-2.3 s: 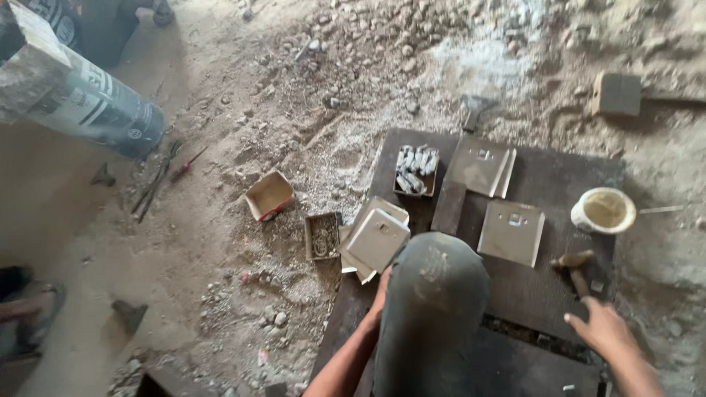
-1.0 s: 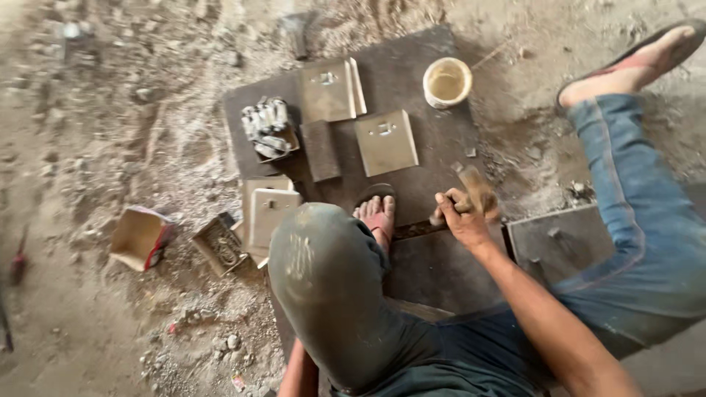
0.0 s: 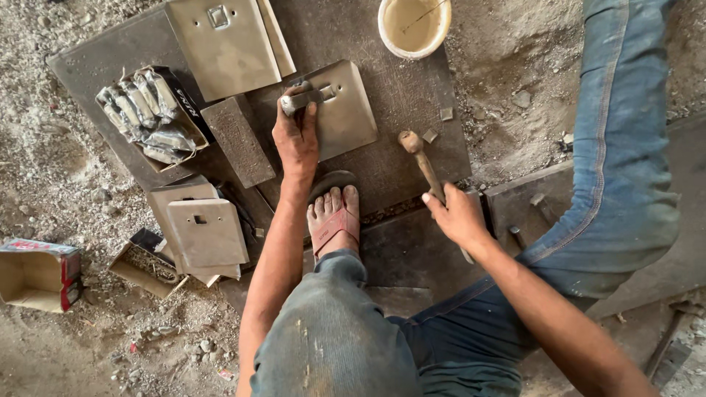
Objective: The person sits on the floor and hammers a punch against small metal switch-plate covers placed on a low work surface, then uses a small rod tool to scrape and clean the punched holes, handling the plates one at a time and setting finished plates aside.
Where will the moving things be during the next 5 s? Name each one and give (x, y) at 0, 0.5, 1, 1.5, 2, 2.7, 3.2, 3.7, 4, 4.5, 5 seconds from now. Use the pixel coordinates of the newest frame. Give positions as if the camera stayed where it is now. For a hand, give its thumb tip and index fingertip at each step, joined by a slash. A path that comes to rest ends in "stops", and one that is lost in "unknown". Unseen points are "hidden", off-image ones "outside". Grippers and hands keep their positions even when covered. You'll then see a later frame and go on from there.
wooden-handled hammer: (428, 174) (417, 94) (410, 51) (391, 57) (362, 84) (414, 127) (399, 143) (403, 119) (508, 62) (408, 80) (417, 89)
short steel punch: (296, 101) (310, 85) (296, 90) (298, 92) (300, 90) (299, 87) (309, 80) (323, 75) (330, 75) (305, 78) (331, 80)
left hand: (314, 90)/(300, 73) (327, 82)/(312, 65) (318, 83)/(310, 73) (321, 80)/(306, 69) (321, 81)/(310, 67) (321, 79)/(309, 68) (327, 73)/(317, 54) (343, 77)/(327, 53) (347, 75)/(330, 52) (327, 70)/(317, 62) (347, 77)/(333, 58)
right hand: (424, 195)/(434, 199) (417, 143)/(408, 142) (431, 106)/(426, 126) (405, 98)/(422, 114) (375, 117)/(397, 126) (420, 147)/(436, 162) (407, 153)/(429, 169) (415, 138)/(424, 158) (497, 98)/(463, 106) (425, 112)/(429, 136) (408, 115)/(407, 130)

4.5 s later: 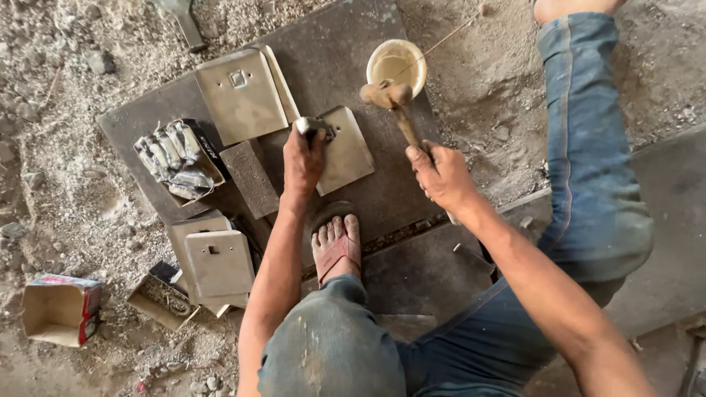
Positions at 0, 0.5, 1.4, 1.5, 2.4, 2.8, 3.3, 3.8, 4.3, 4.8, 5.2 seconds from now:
wooden-handled hammer: (404, 124) (411, 129) (433, 158) (432, 154) (437, 159) stops
short steel punch: (307, 127) (329, 129) (314, 140) (315, 168) hidden hidden (296, 240) hidden hidden hidden (279, 231)
metal switch-plate cover: (340, 151) (340, 151) (340, 151) (340, 151) (397, 195) (380, 172) (425, 180) (699, 298) outside (607, 259) (398, 186)
dark rectangular metal block: (250, 179) (250, 179) (250, 179) (250, 179) (254, 164) (304, 151) (306, 139) stops
left hand: (325, 120)/(316, 114) (342, 125)/(330, 110) (331, 141)/(314, 136) (326, 173)/(307, 169) (279, 186)/(234, 168) (325, 178)/(285, 158) (297, 240)/(288, 227) (331, 298)/(331, 280) (317, 330)/(319, 312) (308, 312)/(306, 296) (284, 257)/(275, 242)
right hand: (408, 150)/(416, 171) (391, 153)/(393, 166) (432, 182)/(447, 167) (415, 179)/(428, 158) (416, 211)/(413, 172) (401, 188)/(399, 147) (446, 187)/(442, 168) outside outside (621, 286)/(619, 271) (429, 196)/(424, 173)

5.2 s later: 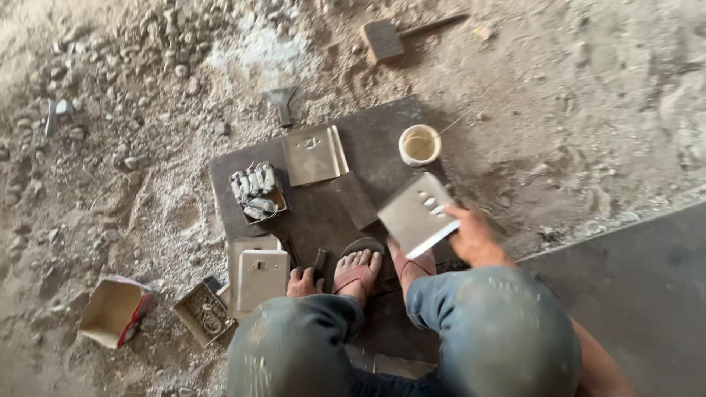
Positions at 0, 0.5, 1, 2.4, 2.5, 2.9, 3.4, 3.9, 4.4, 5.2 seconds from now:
wooden-handled hammer: (454, 224) (454, 224) (454, 224) (442, 223) (427, 217) (393, 197) (392, 190) (388, 190) (386, 189) (416, 215)
metal switch-plate cover: (419, 215) (353, 199) (356, 192) (353, 179) (353, 180) (350, 181) (351, 182) (350, 183) (350, 182) (329, 176)
left hand: (322, 265)/(317, 253) (322, 249)/(310, 240) (323, 251)/(311, 246) (344, 184)/(327, 189) (344, 184)/(328, 190) (343, 184)/(323, 193) (343, 185)/(326, 191) (344, 185)/(324, 192) (343, 186)/(326, 187) (325, 200)/(335, 185)
right hand: (443, 220)/(439, 204) (369, 193)/(371, 188) (375, 198)/(377, 191) (420, 201)/(418, 212) (405, 193)/(405, 203) (378, 182)/(388, 187) (377, 180)/(390, 186) (375, 182)/(388, 187) (377, 185)/(391, 189) (409, 215)/(410, 221)

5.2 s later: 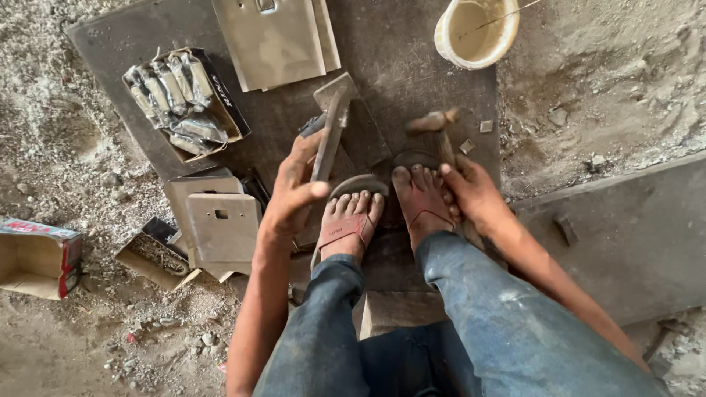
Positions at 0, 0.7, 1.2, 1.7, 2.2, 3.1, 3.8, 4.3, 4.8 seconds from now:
wooden-handled hammer: (445, 152) (386, 160) (408, 147) (427, 127) (442, 139) (442, 139) (442, 139) (441, 140) (427, 136)
metal switch-plate cover: (330, 138) (339, 125) (343, 122) (352, 136) (372, 160) (369, 182) (302, 151) (343, 109) (349, 106)
left hand: (326, 188)/(334, 128) (334, 182)/(335, 130) (340, 179)/(336, 130) (375, 200)/(334, 134) (359, 152)/(355, 130) (350, 168)/(344, 157) (293, 167)/(294, 162) (323, 128)/(319, 143) (333, 120)/(324, 134)
right hand: (442, 167)/(440, 173) (408, 174)/(412, 146) (417, 163)/(420, 136) (433, 152)/(443, 123) (389, 159)/(383, 155) (370, 182)/(379, 175) (383, 172)/(374, 157) (451, 171)/(464, 157) (441, 176)/(446, 185)

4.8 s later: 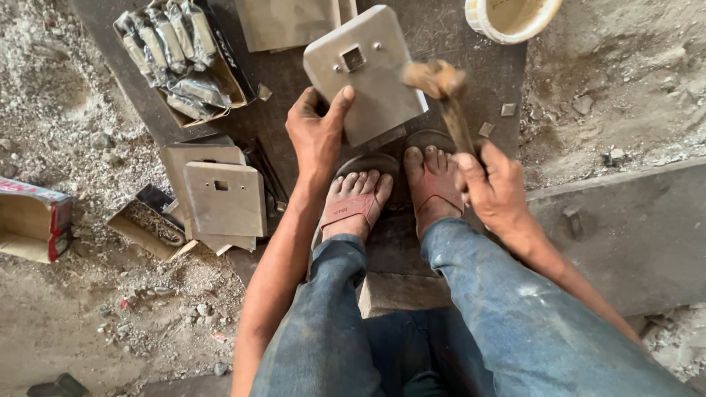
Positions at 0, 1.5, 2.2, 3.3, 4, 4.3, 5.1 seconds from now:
wooden-handled hammer: (452, 112) (399, 68) (397, 89) (390, 97) (410, 76) (471, 113) (471, 115)
metal switch-plate cover: (365, 75) (365, 83) (366, 78) (371, 78) (370, 81) (375, 103) (379, 115)
left hand: (347, 89)/(336, 105) (349, 91)/(334, 106) (351, 86)/(332, 103) (350, 90)/(336, 106) (352, 94)/(335, 113) (354, 117)/(342, 128) (266, 141)/(247, 128)
right hand: (460, 158)/(463, 168) (416, 113)/(441, 121) (423, 128)/(447, 132) (419, 136)/(435, 134) (434, 120)/(458, 128) (471, 147)/(492, 134) (395, 106)/(408, 103)

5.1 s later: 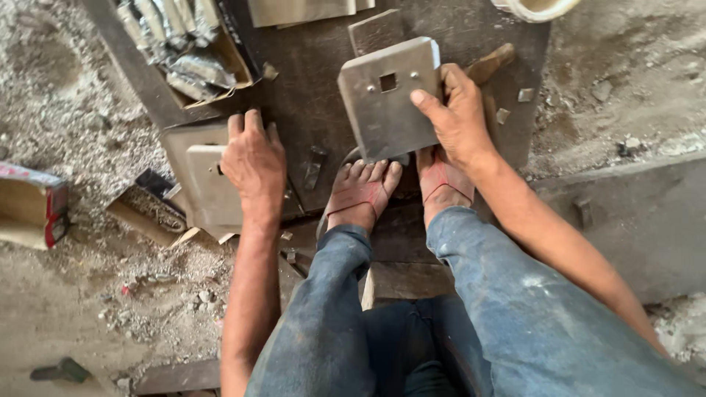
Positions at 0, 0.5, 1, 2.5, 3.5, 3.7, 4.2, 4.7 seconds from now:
metal switch-plate cover: (392, 99) (392, 102) (392, 101) (380, 99) stops
thin metal rod tool: (293, 190) (287, 144) (279, 94) (308, 133) (306, 54) (317, 57) (343, 66) (323, 135)
left hand: (272, 124)/(253, 110) (303, 95)/(281, 80) (293, 109)/(280, 87) (326, 122)/(317, 120) (330, 53)/(324, 59) (372, 107)/(368, 98) (348, 32)/(343, 24) (327, 129)/(325, 124)
right hand: (409, 90)/(423, 87) (412, 99)/(425, 98) (407, 99)/(422, 93) (389, 94)/(414, 58) (387, 98)/(411, 51) (389, 98)/(411, 48) (395, 98)/(406, 62) (391, 95)/(418, 51)

